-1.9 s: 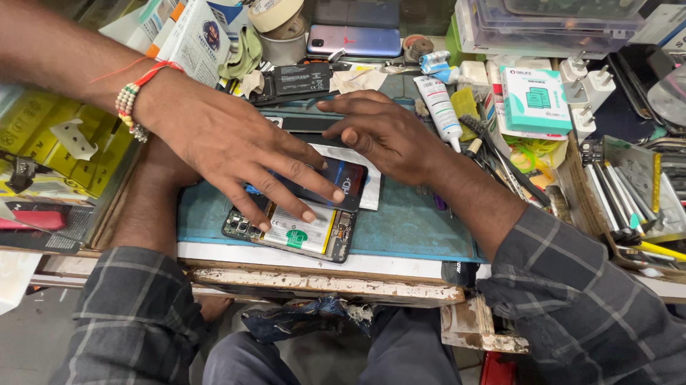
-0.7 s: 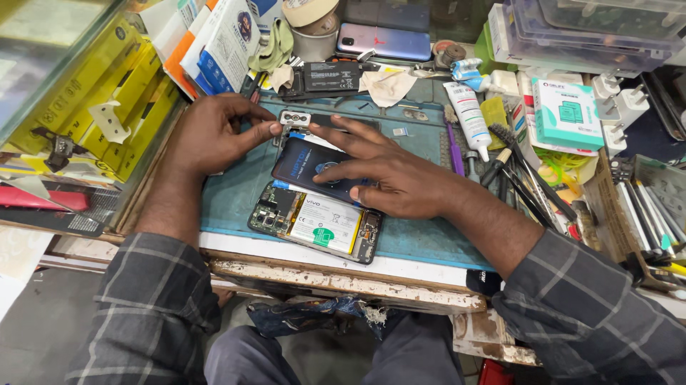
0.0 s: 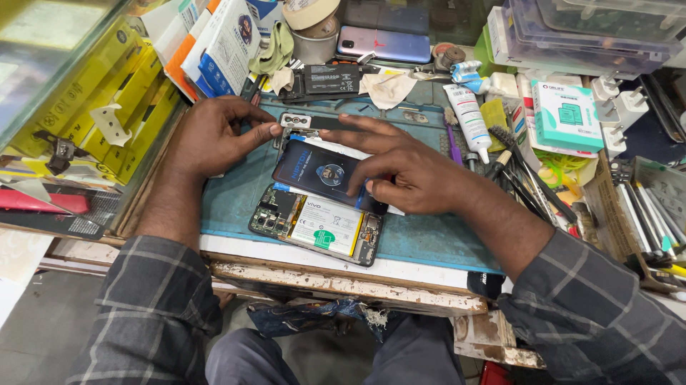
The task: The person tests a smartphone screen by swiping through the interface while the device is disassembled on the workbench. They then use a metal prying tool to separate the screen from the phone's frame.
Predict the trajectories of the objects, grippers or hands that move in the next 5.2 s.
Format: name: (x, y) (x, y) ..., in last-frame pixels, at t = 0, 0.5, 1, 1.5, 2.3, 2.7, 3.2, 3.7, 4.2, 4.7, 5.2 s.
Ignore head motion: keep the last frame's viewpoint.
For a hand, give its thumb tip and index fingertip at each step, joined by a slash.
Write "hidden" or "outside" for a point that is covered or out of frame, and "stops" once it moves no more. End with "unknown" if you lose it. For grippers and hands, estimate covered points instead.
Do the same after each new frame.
left hand: (279, 135)/(270, 122) (278, 135)/(270, 122) (278, 135)/(269, 122) (279, 134)/(271, 122) (277, 135)/(270, 121) (276, 135)/(269, 121) (277, 135)/(271, 121) (278, 135)/(273, 122) (278, 136)/(271, 125) (257, 101)/(255, 118) (283, 141)/(269, 134)
right hand: (381, 193)/(357, 195) (385, 193)/(370, 201) (384, 166)/(376, 173) (387, 161)/(375, 164) (364, 202)/(333, 190) (385, 195)/(366, 202) (391, 174)/(373, 184) (394, 135)/(382, 136) (389, 137)/(382, 130) stops

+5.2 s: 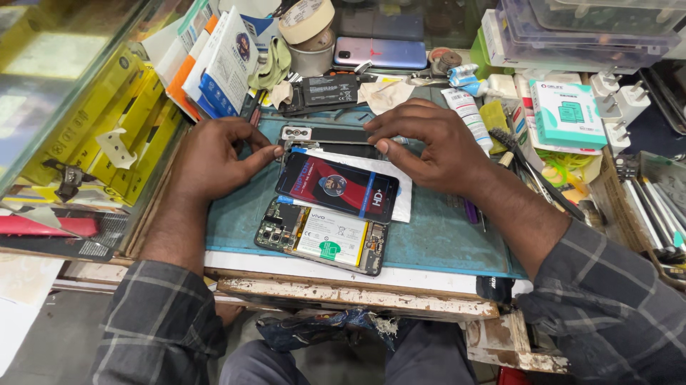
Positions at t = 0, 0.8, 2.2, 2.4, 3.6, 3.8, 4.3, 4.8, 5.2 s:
left hand: (279, 155)/(264, 149) (279, 154)/(268, 147) (267, 167)/(281, 148) (275, 157)/(286, 146) (273, 164)/(286, 145) stops
right hand: (379, 147)/(375, 141) (379, 166)/(365, 159) (367, 170)/(356, 157) (349, 154)/(338, 147) (323, 154)/(306, 164) (327, 148)/(317, 159) (318, 170)/(295, 154) (324, 157)/(325, 169) (318, 167)/(305, 159)

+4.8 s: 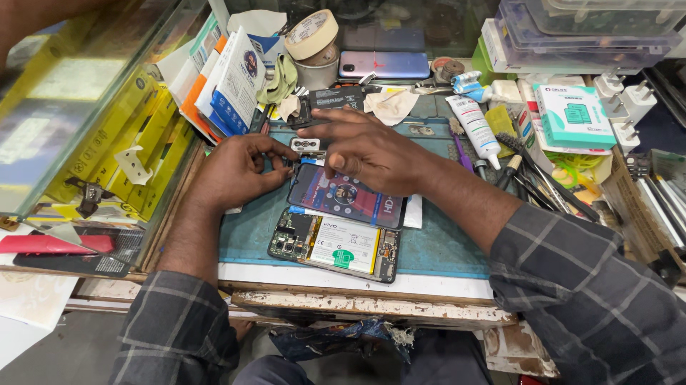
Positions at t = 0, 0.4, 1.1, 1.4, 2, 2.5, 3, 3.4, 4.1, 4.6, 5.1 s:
right hand: (334, 168)/(335, 179) (328, 179)/(314, 170) (350, 162)/(338, 178) (345, 173)/(318, 168) (351, 179)/(364, 190) (364, 207)/(325, 136) (367, 201)/(323, 139) (372, 185)/(335, 124) (367, 161)/(350, 152) (389, 180)/(396, 185) (401, 204)/(432, 183)

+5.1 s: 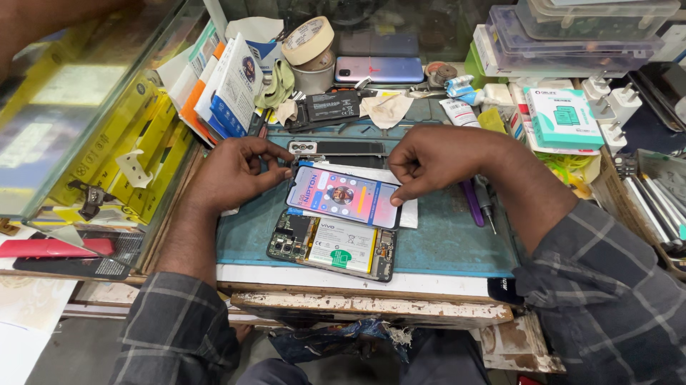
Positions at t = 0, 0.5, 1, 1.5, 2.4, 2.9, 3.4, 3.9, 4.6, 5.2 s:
left hand: (286, 178)/(290, 160) (270, 152)/(272, 145) (282, 160)/(279, 154) (285, 184)/(286, 177) (287, 185)/(274, 184) (306, 182)/(289, 176) (366, 189)/(347, 174) (417, 202)/(382, 172) (416, 197)/(389, 176) (403, 207)/(376, 170)
right hand: (397, 204)/(426, 183) (382, 187)/(412, 176) (390, 199)/(412, 186) (410, 217)/(387, 172) (405, 220)/(378, 183) (403, 220)/(381, 183) (402, 220)/(376, 184) (404, 223)/(390, 190) (405, 221)/(395, 189) (402, 221)/(392, 181)

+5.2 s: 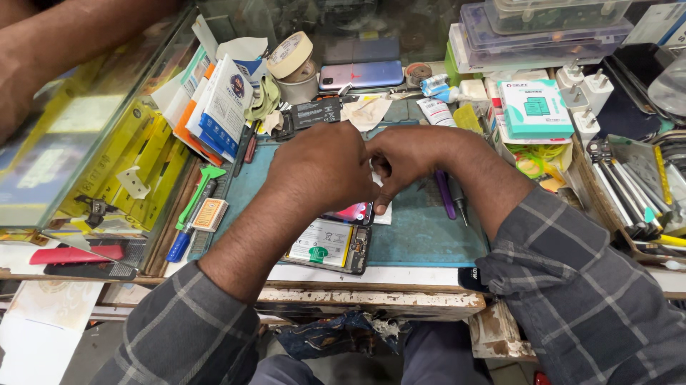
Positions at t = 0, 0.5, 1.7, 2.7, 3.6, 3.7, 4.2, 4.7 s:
left hand: (373, 200)/(348, 168) (382, 191)/(370, 178) (255, 187)/(248, 186) (260, 194)/(253, 191) stops
right hand: (383, 215)/(374, 179) (384, 216)/(372, 186) (318, 186)/(308, 188) (350, 192)/(336, 189) (366, 224)/(312, 165) (364, 224)/(312, 164) (317, 227)/(283, 200) (330, 178)/(319, 172)

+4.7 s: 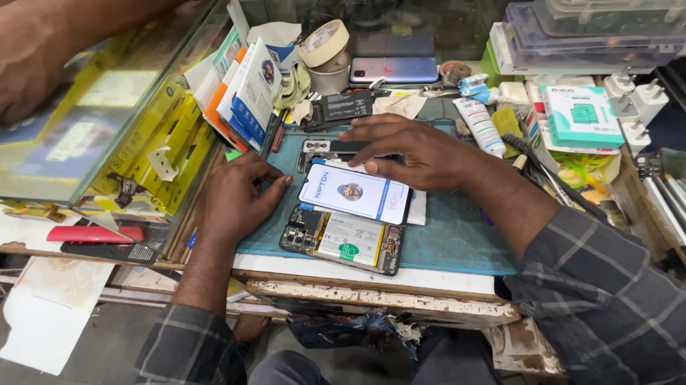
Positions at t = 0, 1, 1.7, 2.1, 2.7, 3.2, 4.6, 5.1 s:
right hand: (367, 173)/(353, 166) (368, 173)/(359, 168) (378, 171)/(365, 169) (390, 171)/(403, 173) (406, 187)/(432, 174) (401, 201)/(429, 180) (380, 172)/(388, 165) (380, 172)/(382, 165)

